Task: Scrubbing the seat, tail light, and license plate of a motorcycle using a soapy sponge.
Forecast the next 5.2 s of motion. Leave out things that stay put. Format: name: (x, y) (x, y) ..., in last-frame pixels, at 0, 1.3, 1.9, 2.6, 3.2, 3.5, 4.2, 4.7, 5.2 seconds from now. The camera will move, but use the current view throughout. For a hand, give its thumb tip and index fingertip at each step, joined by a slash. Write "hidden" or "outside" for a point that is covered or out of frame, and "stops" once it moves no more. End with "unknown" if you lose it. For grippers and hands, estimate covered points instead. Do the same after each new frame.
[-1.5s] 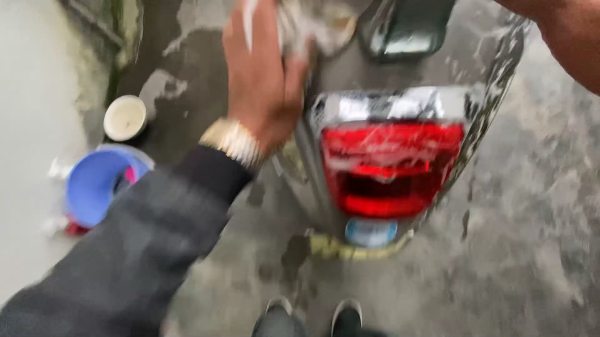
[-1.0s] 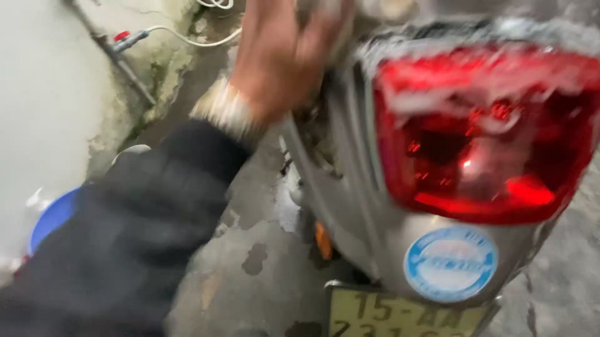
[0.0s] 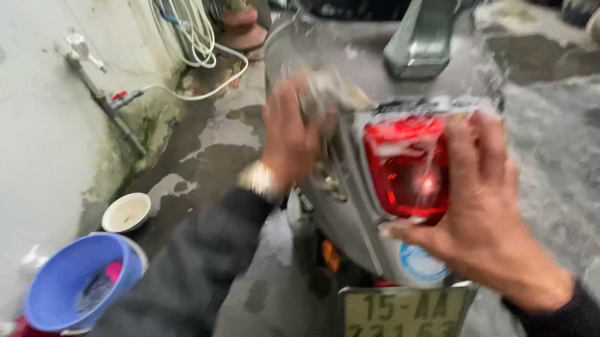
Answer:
tan soapy sponge: (323, 101) (329, 185) (337, 192) (420, 274) (522, 147) (510, 97) (478, 87) (518, 96) (467, 280)
left hand: (316, 110)/(302, 79) (335, 203)/(325, 171) (349, 213)/(320, 189) (421, 323)/(395, 239) (487, 199)/(431, 106) (484, 202)/(429, 112) (481, 205)/(400, 118) (471, 201)/(401, 121) (461, 191)/(410, 120)
right hand: (386, 240)/(447, 117) (385, 237)/(441, 116) (400, 227)/(455, 131) (415, 309)/(445, 269) (503, 159)/(520, 119) (504, 112)/(509, 70) (477, 105)/(457, 77) (511, 96)/(504, 91) (435, 303)/(454, 275)

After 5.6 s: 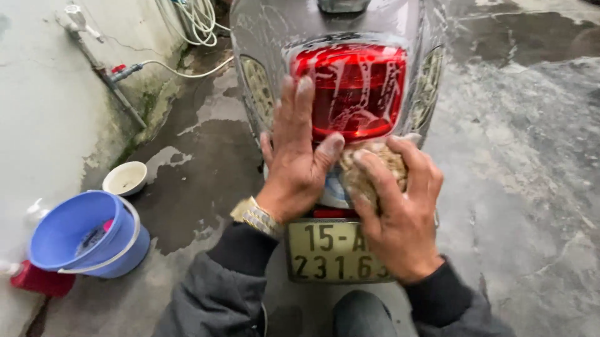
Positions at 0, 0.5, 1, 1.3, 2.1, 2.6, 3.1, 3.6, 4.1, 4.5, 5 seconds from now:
tan soapy sponge: (372, 170) (383, 231) (353, 230) (364, 243) (369, 232) (321, 243) (345, 246) (337, 248) (371, 246) (367, 256) (392, 244)
left hand: (336, 136)/(307, 83) (299, 230)/(283, 205) (275, 216)/(293, 207) (289, 226)/(294, 208) (287, 221)/(295, 205) (278, 218)/(293, 207) (284, 220)/(293, 207) (289, 221)/(298, 211) (303, 227)/(301, 211) (319, 237)/(296, 202) (305, 229)/(289, 202)
right hand: (354, 187)/(364, 158) (363, 243)/(368, 226) (336, 242)/(336, 229) (339, 249)/(360, 232) (358, 242)/(364, 224) (310, 253)/(301, 244) (347, 266)/(335, 257) (328, 258)/(317, 248) (354, 251)/(373, 236) (354, 262)/(362, 251) (373, 250)/(395, 234)

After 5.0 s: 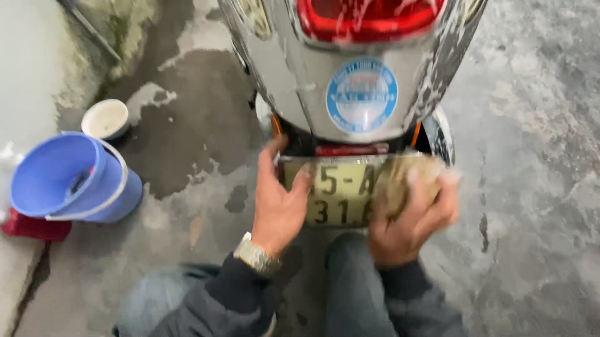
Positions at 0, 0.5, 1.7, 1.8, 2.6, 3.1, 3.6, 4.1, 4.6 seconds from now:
tan soapy sponge: (408, 184) (333, 208) (451, 77) (491, 29) outside outside (487, 13) outside outside
left hand: (304, 168)/(284, 137) (283, 159)/(295, 157) (323, 131)/(275, 71) (355, 109)/(301, 28) (416, 108)/outside (413, 121)/outside (412, 130)/outside (372, 78)/outside outside
right hand: (385, 192)/(413, 173) (311, 218)/(309, 206) (427, 101)/(466, 49) (485, 38)/(494, 8) outside outside (470, 19)/outside (316, 9)/outside (350, 55)/outside

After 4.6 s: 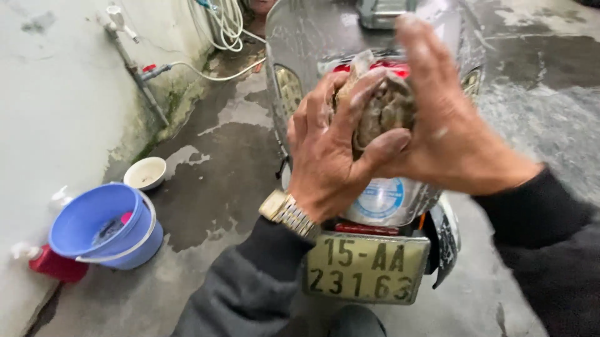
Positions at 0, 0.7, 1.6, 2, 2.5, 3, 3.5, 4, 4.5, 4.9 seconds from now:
tan soapy sponge: (377, 105) (288, 44) (293, 83) (293, 139) (284, 82) (288, 95) (294, 91) (288, 58) (299, 90) (292, 102)
left hand: (397, 136)/(377, 75) (294, 28)/(280, 23) (299, 83)/(294, 74) (298, 146)/(293, 113) (287, 71)/(294, 104) (294, 116)/(274, 82) (300, 91)/(298, 77) (290, 60)/(288, 52) (303, 98)/(298, 77) (290, 116)/(282, 102)
right hand: (360, 163)/(406, 26) (364, 189)/(370, 63) (364, 190)/(369, 63) (365, 187)/(369, 61) (363, 190)/(366, 68) (366, 184)/(363, 63) (364, 185)/(364, 68) (364, 185)/(366, 65) (363, 184)/(366, 63) (366, 179)/(367, 61)

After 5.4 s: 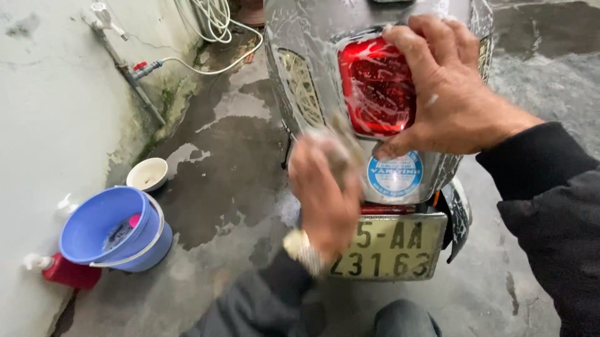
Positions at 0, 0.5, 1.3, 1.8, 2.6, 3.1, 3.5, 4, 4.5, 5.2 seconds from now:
tan soapy sponge: (336, 152) (303, 86) (385, 166) (435, 178) (465, 139) (490, 72) (429, 8) (477, 9) (476, 112) (451, 154)
left hand: (351, 169)/(325, 139) (305, 85)/(295, 80) (411, 190)/(405, 168) (412, 213)/(449, 129) (439, 121)/(413, 33) (431, 141)/(410, 26) (429, 148)/(400, 31) (423, 145)/(381, 31) (419, 148)/(406, 28) (418, 143)/(410, 33)
right hand: (389, 161)/(385, 36) (393, 160)/(383, 35) (398, 149)/(410, 26) (435, 235)/(470, 111) (471, 142)/(491, 115) (493, 59)/(477, 57) (423, 9)/(403, 7) outside (491, 99)/(460, 102) (452, 155)/(457, 131)

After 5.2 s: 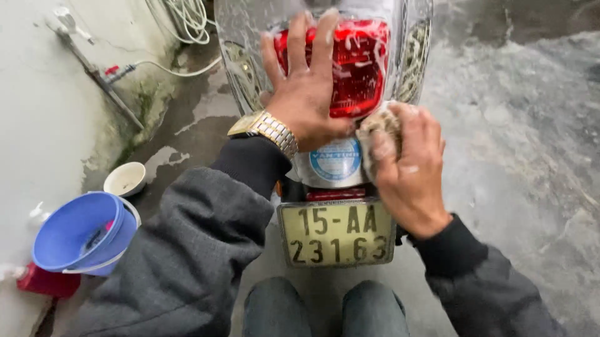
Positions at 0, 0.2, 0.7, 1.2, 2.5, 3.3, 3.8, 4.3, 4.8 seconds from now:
tan soapy sponge: (382, 134) (415, 108) (416, 66) (412, 77) (398, 103) (317, 161) (352, 154) (395, 118) (361, 162)
left hand: (356, 126)/(331, 15) (351, 128)/(330, 16) (351, 133)/(324, 24) (359, 130)/(323, 20) (355, 126)/(324, 8) (349, 90)/(327, 13) (345, 89)/(326, 16) (342, 91)/(318, 17) (347, 89)/(325, 16)
right hand: (382, 134)/(387, 111) (427, 108)/(417, 114) (419, 55)/(415, 54) (418, 61)/(427, 82) (399, 95)/(393, 88) (291, 169)/(300, 144) (342, 153)/(358, 131) (394, 111)/(396, 106) (358, 162)/(372, 143)

